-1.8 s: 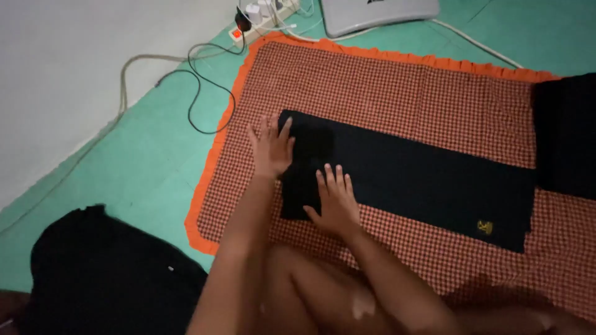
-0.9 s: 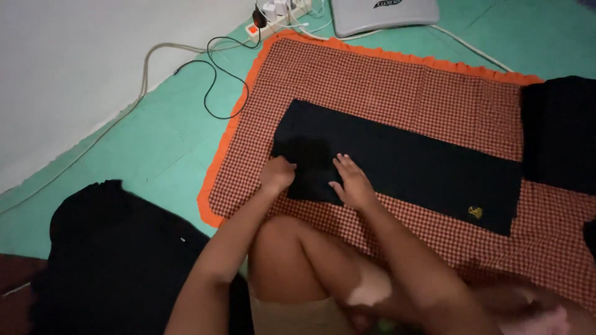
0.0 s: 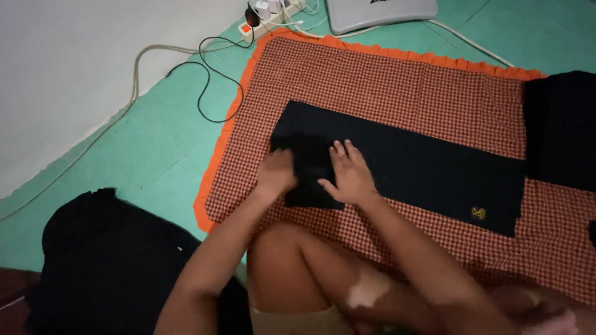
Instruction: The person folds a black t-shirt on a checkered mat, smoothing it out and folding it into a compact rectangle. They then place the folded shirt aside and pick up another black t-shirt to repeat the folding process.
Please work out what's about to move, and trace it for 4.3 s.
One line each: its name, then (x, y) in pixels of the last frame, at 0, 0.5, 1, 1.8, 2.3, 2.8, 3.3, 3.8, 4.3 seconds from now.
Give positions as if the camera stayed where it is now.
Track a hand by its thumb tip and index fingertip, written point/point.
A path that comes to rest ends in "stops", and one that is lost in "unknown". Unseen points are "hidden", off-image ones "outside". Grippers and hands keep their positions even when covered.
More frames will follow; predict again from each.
left hand: (291, 172)/(287, 163) (310, 144)/(294, 120) (312, 112)/(291, 93) (318, 193)/(301, 148) (347, 143)/(331, 115) (374, 160)/(373, 128) (387, 180)/(391, 149) (428, 170)/(428, 138) (426, 175)/(424, 139)
right hand: (319, 182)/(332, 149) (303, 195)/(325, 152) (302, 193)/(326, 150) (319, 219)/(338, 172) (353, 152)/(374, 125) (379, 162)/(396, 135) (475, 185)/(501, 156) (453, 181)/(476, 153) (450, 180)/(478, 154)

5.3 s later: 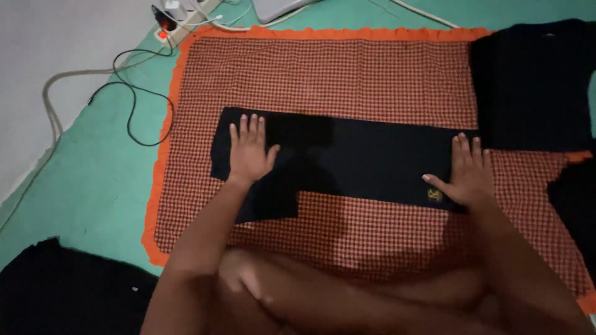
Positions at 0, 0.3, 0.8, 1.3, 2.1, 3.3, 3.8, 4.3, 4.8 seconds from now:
black t-shirt with yellow logo: (346, 158) (346, 158) (346, 158) (346, 158) (340, 164) (336, 161) stops
left hand: (277, 146)/(260, 119) (344, 179)/(343, 146) (325, 190)/(325, 158) (258, 155)/(243, 132) (243, 192)/(230, 186) (247, 157)/(246, 136) (246, 158)/(247, 138) (245, 182)/(258, 153) (275, 212)/(273, 199)
right hand: (425, 177)/(458, 138) (384, 176)/(402, 137) (444, 159)/(468, 137) (419, 175)/(440, 145) (287, 206)/(284, 206) (249, 201)/(244, 189) (264, 230)/(254, 225) (300, 221)/(291, 225) (286, 212)/(284, 210)

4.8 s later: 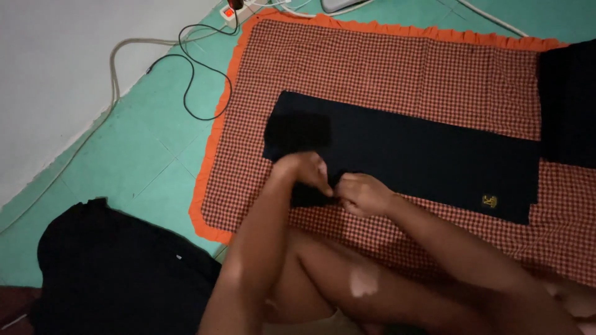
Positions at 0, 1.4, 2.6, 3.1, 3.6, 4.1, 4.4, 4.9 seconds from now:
left hand: (329, 197)/(324, 185) (295, 108)/(292, 110) (290, 119)/(293, 109) (322, 124)/(314, 101) (320, 120)/(301, 96) (346, 125)/(337, 97) (393, 171)/(395, 139) (390, 176)/(398, 144)
right hand: (339, 199)/(337, 197) (350, 136)/(345, 125) (343, 129)/(340, 110) (321, 144)/(329, 114) (319, 150)/(330, 117) (424, 158)/(428, 131) (456, 174)/(479, 144) (526, 172)/(550, 172)

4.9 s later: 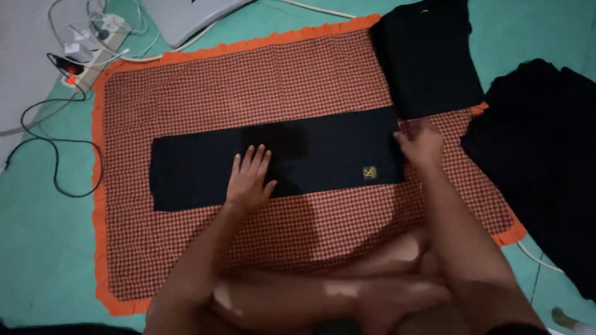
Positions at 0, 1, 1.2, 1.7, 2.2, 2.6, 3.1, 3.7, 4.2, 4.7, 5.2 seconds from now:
black t-shirt with yellow logo: (279, 159) (282, 160) (282, 158) (285, 160) (269, 161) (261, 161) stops
left hand: (275, 182)/(269, 151) (373, 174)/(364, 143) (373, 174)/(364, 143) (372, 174)/(364, 144) (334, 133)/(329, 133) (321, 148)/(300, 145) (328, 144)/(313, 128) (322, 152)/(319, 125) (329, 170)/(335, 155) (316, 188)/(316, 191) (321, 172)/(310, 172)
right hand: (394, 133)/(413, 125) (374, 140)/(387, 129) (375, 140)/(388, 128) (375, 150)/(374, 120) (340, 167)/(336, 119) (361, 138)/(355, 128) (344, 149)/(340, 134) (347, 142)/(341, 123) (339, 159)/(331, 133) (344, 168)/(337, 132) (342, 162)/(335, 132)

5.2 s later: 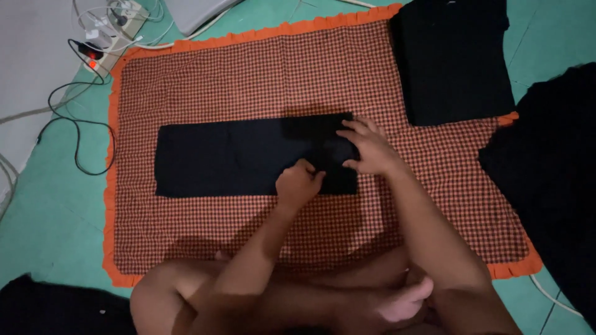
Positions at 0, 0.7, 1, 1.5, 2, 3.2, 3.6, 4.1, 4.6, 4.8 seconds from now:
left hand: (320, 174)/(309, 172) (315, 176)/(309, 170) (317, 154)/(308, 154) (313, 133)/(311, 139) (322, 160)/(304, 168) (322, 178)/(314, 185) (322, 184)/(313, 195) (317, 182)/(313, 191) (328, 168)/(324, 130) (325, 169)/(322, 128)
right hand: (342, 165)/(339, 133) (340, 177)/(338, 134) (335, 182)/(330, 134) (322, 183)/(324, 132) (331, 158)/(328, 145) (339, 168)/(339, 145) (349, 194)/(346, 184) (349, 180)/(351, 176) (341, 152)/(336, 131) (351, 135)/(348, 116)

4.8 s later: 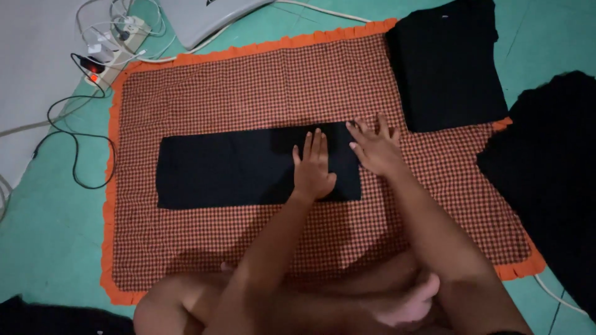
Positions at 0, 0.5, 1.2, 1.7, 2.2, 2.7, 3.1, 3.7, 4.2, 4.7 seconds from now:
left hand: (327, 177)/(323, 136) (329, 157)/(323, 130) (339, 160)/(331, 140) (329, 163)/(314, 135) (328, 180)/(314, 153) (321, 176)/(312, 152) (334, 158)/(328, 139) (349, 168)/(328, 137) (366, 192)/(346, 161) (363, 184)/(347, 176)
right hand: (352, 144)/(348, 125) (347, 145)/(346, 126) (346, 160)/(340, 136) (353, 140)/(359, 114) (321, 149)/(314, 130) (334, 191)/(331, 151) (351, 154)/(359, 123) (369, 155)/(369, 134) (362, 153)/(341, 132) (347, 152)/(346, 130)

